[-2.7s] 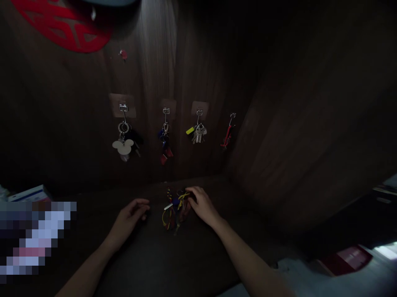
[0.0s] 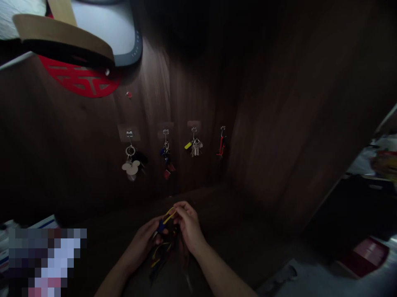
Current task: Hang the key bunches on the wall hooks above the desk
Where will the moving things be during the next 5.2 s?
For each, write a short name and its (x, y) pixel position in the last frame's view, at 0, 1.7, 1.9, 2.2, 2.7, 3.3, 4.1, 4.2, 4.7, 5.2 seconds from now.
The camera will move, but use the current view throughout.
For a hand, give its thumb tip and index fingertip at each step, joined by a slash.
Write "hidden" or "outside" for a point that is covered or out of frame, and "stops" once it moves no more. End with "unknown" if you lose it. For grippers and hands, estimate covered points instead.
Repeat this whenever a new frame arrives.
key with yellow cord and blue fob: (164, 222) (226, 147) (224, 145) (226, 147) stops
key with brown leather strap: (185, 257) (185, 257) (185, 257) (185, 257) (185, 257) (185, 257) (184, 248) (183, 247) (183, 228) (182, 213)
key ring with beaded red cord: (158, 254) (158, 254) (158, 254) (158, 254) (158, 254) (174, 222) (156, 217) stops
right hand: (176, 207)/(175, 207) (224, 137)/(225, 136) (224, 142)/(225, 141) (226, 151)/(225, 147) (204, 191)/(197, 185) (191, 210)/(183, 207) (184, 232)/(178, 232) (185, 228)/(182, 230) (185, 215)/(186, 219) (192, 200)/(193, 199)

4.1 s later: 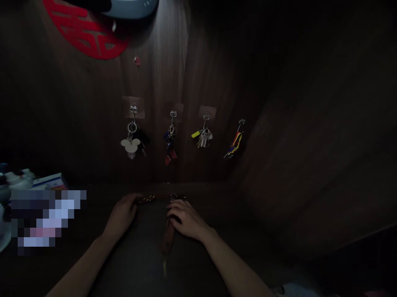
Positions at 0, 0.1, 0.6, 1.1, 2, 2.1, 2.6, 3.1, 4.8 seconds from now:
key with brown leather strap: (168, 235) (168, 234) (172, 217) (174, 202) (175, 196) (176, 195) (174, 197) (185, 197) (238, 143)
left hand: (133, 205)/(143, 197) (134, 203)/(143, 196) (171, 228)/(172, 226) (163, 212)/(167, 206) (158, 205)/(164, 206) stops
right hand: (171, 221)/(165, 219) (173, 218)/(169, 218) (175, 206)/(175, 209) (187, 192)/(188, 192) (193, 192)/(192, 186) (191, 193)/(192, 188) (184, 197)/(186, 196) (198, 189)/(201, 188) (245, 148)/(240, 141)

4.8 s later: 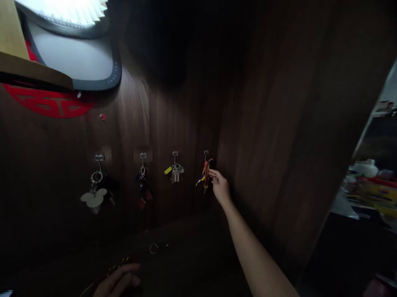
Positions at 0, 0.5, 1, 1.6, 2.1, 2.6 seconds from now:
key ring with beaded red cord: (119, 264) (119, 264) (122, 262) (129, 263) (166, 293) (164, 253)
right hand: (213, 176)/(208, 170) (191, 221)/(183, 220) (173, 255)/(160, 257) (159, 270)/(148, 268) (157, 274)/(156, 278) (160, 260)/(160, 245)

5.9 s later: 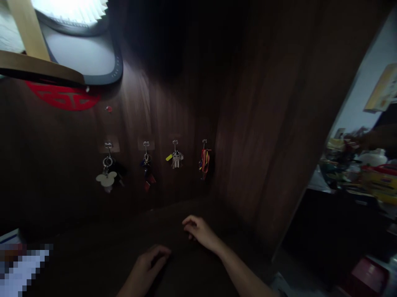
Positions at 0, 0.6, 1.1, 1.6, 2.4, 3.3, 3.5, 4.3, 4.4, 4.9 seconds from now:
key bunch with white Mickey charm: (109, 176) (109, 176) (109, 176) (109, 176) (109, 176) (109, 171) (106, 169) (80, 171) (74, 171) (43, 158)
left hand: (168, 256)/(174, 256) (152, 277)/(162, 272) outside unknown
right hand: (186, 227)/(182, 226) (182, 240)/(178, 242) (175, 250)/(175, 253) (129, 272)/(142, 220) (146, 228)/(152, 196) (127, 182)/(126, 167) (119, 185)/(113, 173) (120, 156)/(106, 147) (120, 156)/(106, 148) (123, 157)/(106, 148)

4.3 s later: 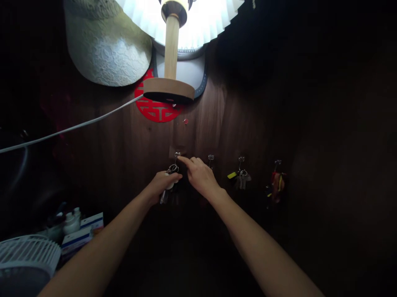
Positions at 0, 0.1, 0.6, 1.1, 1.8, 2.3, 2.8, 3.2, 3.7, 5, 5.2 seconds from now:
key bunch with white Mickey charm: (171, 182) (169, 182) (165, 172) (152, 266) (212, 266) stops
key bunch with blue fob and red tags: (206, 186) (206, 186) (206, 186) (206, 186) (207, 188) (202, 179) (188, 224) (176, 266) stops
silver key bunch with yellow tag: (242, 178) (242, 178) (242, 178) (242, 178) (242, 178) (242, 178) (242, 178) (243, 180) (245, 178) outside outside
key ring with beaded red cord: (280, 185) (280, 185) (280, 185) (280, 185) (280, 185) (280, 185) (280, 185) (280, 185) (280, 185) (280, 185) (278, 194)
left hand: (182, 176)/(178, 179) (181, 174)/(178, 180) (175, 172)/(168, 174) (165, 249)/(163, 237) (222, 177)/(219, 181) (228, 163)/(225, 170) unknown
right hand: (190, 168)/(179, 157) (190, 168)/(178, 158) (193, 169)/(178, 158) (225, 187)/(214, 179) (228, 184)/(216, 181) (228, 172)/(214, 161) (269, 188)/(262, 178) (255, 189)/(246, 180) (268, 176)/(260, 177) (288, 189)/(286, 184) (293, 187)/(283, 185)

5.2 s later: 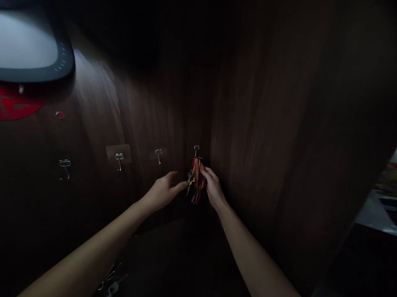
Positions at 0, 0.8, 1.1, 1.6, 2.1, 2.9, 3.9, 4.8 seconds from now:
key with yellow cord and blue fob: (190, 179) (198, 169) (189, 160) (117, 272) (82, 289) stops
key with brown leather strap: (198, 175) (197, 180) (188, 167) (130, 286) (130, 290) (130, 290) (130, 290) hidden
key ring with beaded red cord: (197, 177) (196, 187) (189, 178) outside stops
key with plain red cord: (194, 170) (196, 176) (186, 164) hidden hidden hidden hidden hidden
left hand: (187, 182)/(181, 174) (207, 167)/(204, 173) (196, 154)/(196, 161) (109, 267)/(113, 253) outside outside outside outside/(80, 296)
right hand: (202, 169)/(198, 168) (207, 157)/(196, 150) (206, 153)/(196, 150) (176, 225)/(165, 215) (136, 294)/(126, 296) outside (98, 259)/outside (120, 284)/(108, 271)

